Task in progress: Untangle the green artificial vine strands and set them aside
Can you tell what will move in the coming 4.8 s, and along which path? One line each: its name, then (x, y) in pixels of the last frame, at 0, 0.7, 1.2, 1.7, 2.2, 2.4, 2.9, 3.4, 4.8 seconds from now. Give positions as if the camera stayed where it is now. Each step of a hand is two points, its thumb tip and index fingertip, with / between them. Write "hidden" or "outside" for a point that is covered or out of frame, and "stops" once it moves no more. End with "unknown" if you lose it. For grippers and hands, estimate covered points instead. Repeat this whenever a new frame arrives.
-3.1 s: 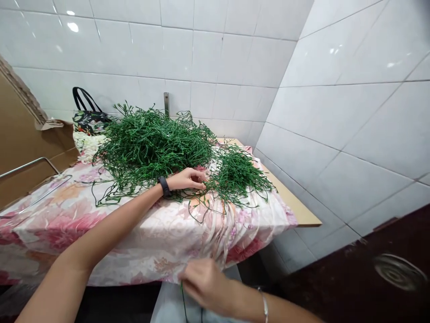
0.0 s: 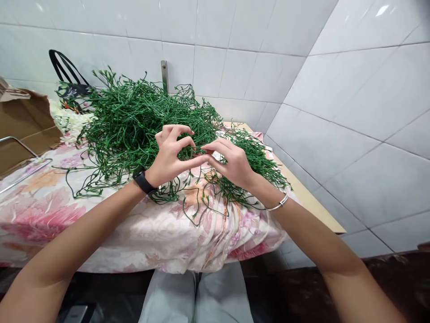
branched green vine sprig: (200, 153) (201, 157) (204, 158) (203, 152) (160, 149) (181, 144) (200, 157) (200, 157) (204, 163)
left hand: (201, 154)/(195, 152) (201, 156)/(203, 154) (204, 158)/(204, 154) (198, 146)/(191, 151) (168, 127)/(175, 127) (182, 137)/(186, 131) (200, 157)/(202, 150) (199, 160)/(198, 158) (203, 155)/(191, 169)
right hand: (207, 156)/(204, 150) (207, 157)/(204, 160) (207, 160)/(204, 160) (212, 151)/(212, 154) (245, 129)/(243, 126) (240, 131)/(237, 130) (205, 155)/(207, 158) (209, 157)/(221, 161) (207, 158)/(212, 166)

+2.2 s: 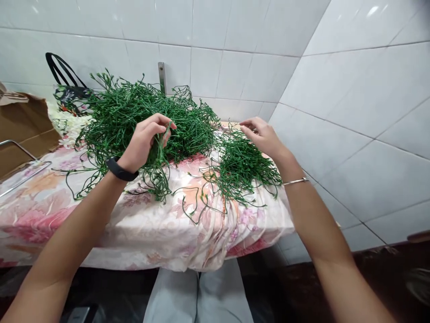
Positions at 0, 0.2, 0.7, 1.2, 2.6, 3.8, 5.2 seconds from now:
branched green vine sprig: (159, 150) (179, 145) (198, 157) (198, 157) (202, 163) hidden hidden
small tangled green vine bunch: (156, 184) (156, 184) (156, 184) (156, 184) (156, 184) (173, 186) (181, 188)
left hand: (166, 129)/(173, 129) (180, 138)/(184, 132) (198, 157)/(200, 150) (197, 160)/(196, 158) (201, 155)/(190, 169) (201, 160)/(205, 146) (200, 163)/(195, 164)
right hand: (242, 129)/(240, 126) (236, 131)/(234, 130) (202, 155)/(205, 158) (207, 157)/(219, 160) (205, 158)/(210, 166) (220, 144)/(216, 147) (205, 161)/(203, 163)

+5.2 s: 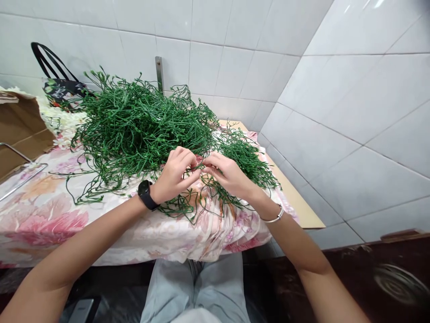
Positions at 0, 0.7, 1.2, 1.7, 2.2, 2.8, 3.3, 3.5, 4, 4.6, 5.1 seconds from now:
small tangled green vine bunch: (181, 199) (181, 200) (181, 201) (186, 201) (189, 201) (181, 197) (183, 191) stops
single green vine strand: hidden hidden hidden hidden (218, 152) (250, 126) (256, 135) hidden hidden hidden hidden
left hand: (199, 170)/(194, 170) (198, 164)/(198, 162) (197, 164)/(191, 170) (203, 162)/(194, 170) (204, 165)/(196, 174) (198, 159)/(184, 170) (204, 143)/(200, 154) (198, 145)/(198, 151) (199, 155)/(197, 157) (201, 159)/(197, 158) (199, 156)/(200, 151)
right hand: (204, 168)/(202, 170) (205, 166)/(205, 166) (205, 162)/(209, 169) (207, 156)/(209, 165) (234, 138)/(232, 150) (243, 142)/(238, 141) (246, 144)/(254, 153) (251, 138)/(262, 159) (204, 155)/(205, 156) (204, 161)/(209, 158) (203, 158)/(201, 160)

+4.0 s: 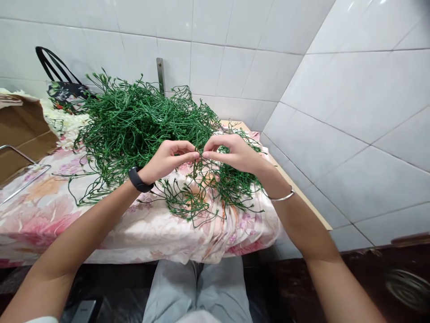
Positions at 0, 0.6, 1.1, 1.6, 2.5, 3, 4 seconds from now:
small tangled green vine bunch: (187, 193) (183, 195) (185, 194) (181, 198) (183, 208) (191, 198) (182, 202)
left hand: (200, 156)/(198, 158) (203, 160)/(199, 158) (200, 157)/(201, 152) (200, 159)/(197, 159) (199, 159)/(192, 168) (199, 147)/(198, 148) (193, 148)/(193, 155)
right hand: (205, 156)/(206, 157) (205, 162)/(210, 159) (204, 159)/(202, 161) (202, 159)/(204, 166) (203, 160)/(210, 168) (207, 152)/(210, 162) (236, 137)/(237, 146)

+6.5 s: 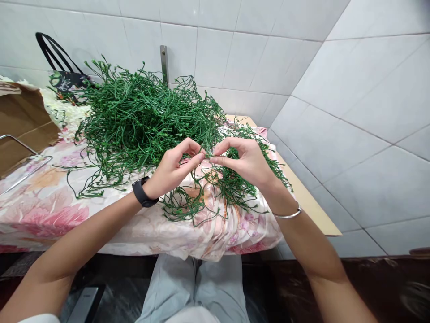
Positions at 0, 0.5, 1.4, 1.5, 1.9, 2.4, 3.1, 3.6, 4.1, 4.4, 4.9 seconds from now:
left hand: (204, 156)/(202, 156) (206, 162)/(205, 162) (200, 159)/(189, 170) (200, 159)/(188, 170) (202, 160)/(198, 163) (203, 162)/(192, 172) (205, 163)/(197, 172) (192, 149)/(184, 160) (195, 153)/(189, 162) (203, 161)/(198, 165) (202, 158)/(194, 169)
right hand: (212, 158)/(215, 157) (208, 164)/(212, 169) (203, 161)/(209, 171) (204, 161)/(210, 172) (206, 159)/(213, 167) (205, 158)/(215, 170) (216, 152)/(221, 161) (227, 147)/(227, 152) (241, 136)/(243, 141) (206, 162)/(209, 166) (205, 159)/(211, 168)

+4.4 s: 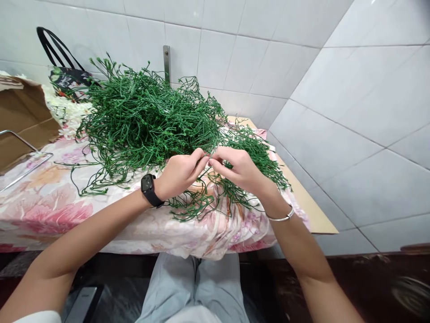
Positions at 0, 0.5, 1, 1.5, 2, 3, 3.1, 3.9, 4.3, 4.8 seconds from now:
small tangled green vine bunch: (192, 199) (196, 197) (194, 195) (194, 197) (189, 196) (211, 145) (213, 144) (247, 105) (205, 139) (196, 144)
single green vine strand: hidden hidden (207, 162) (266, 128) (251, 132) hidden hidden hidden hidden hidden
left hand: (208, 161)/(203, 165) (209, 158)/(200, 169) (205, 154)/(194, 167) (203, 160)/(193, 172) (202, 148)/(198, 158) (203, 130)/(199, 114) (201, 128)/(197, 114) (177, 105)/(181, 112) (209, 140)/(209, 125) (215, 153)/(200, 169)
right hand: (212, 162)/(214, 166) (211, 159)/(216, 168) (213, 157)/(213, 161) (270, 127)/(263, 136) (257, 134)/(251, 129) (229, 122)/(231, 121) (236, 117)/(237, 119) (258, 111)/(255, 118) (214, 152)/(213, 147) (230, 142)/(226, 134)

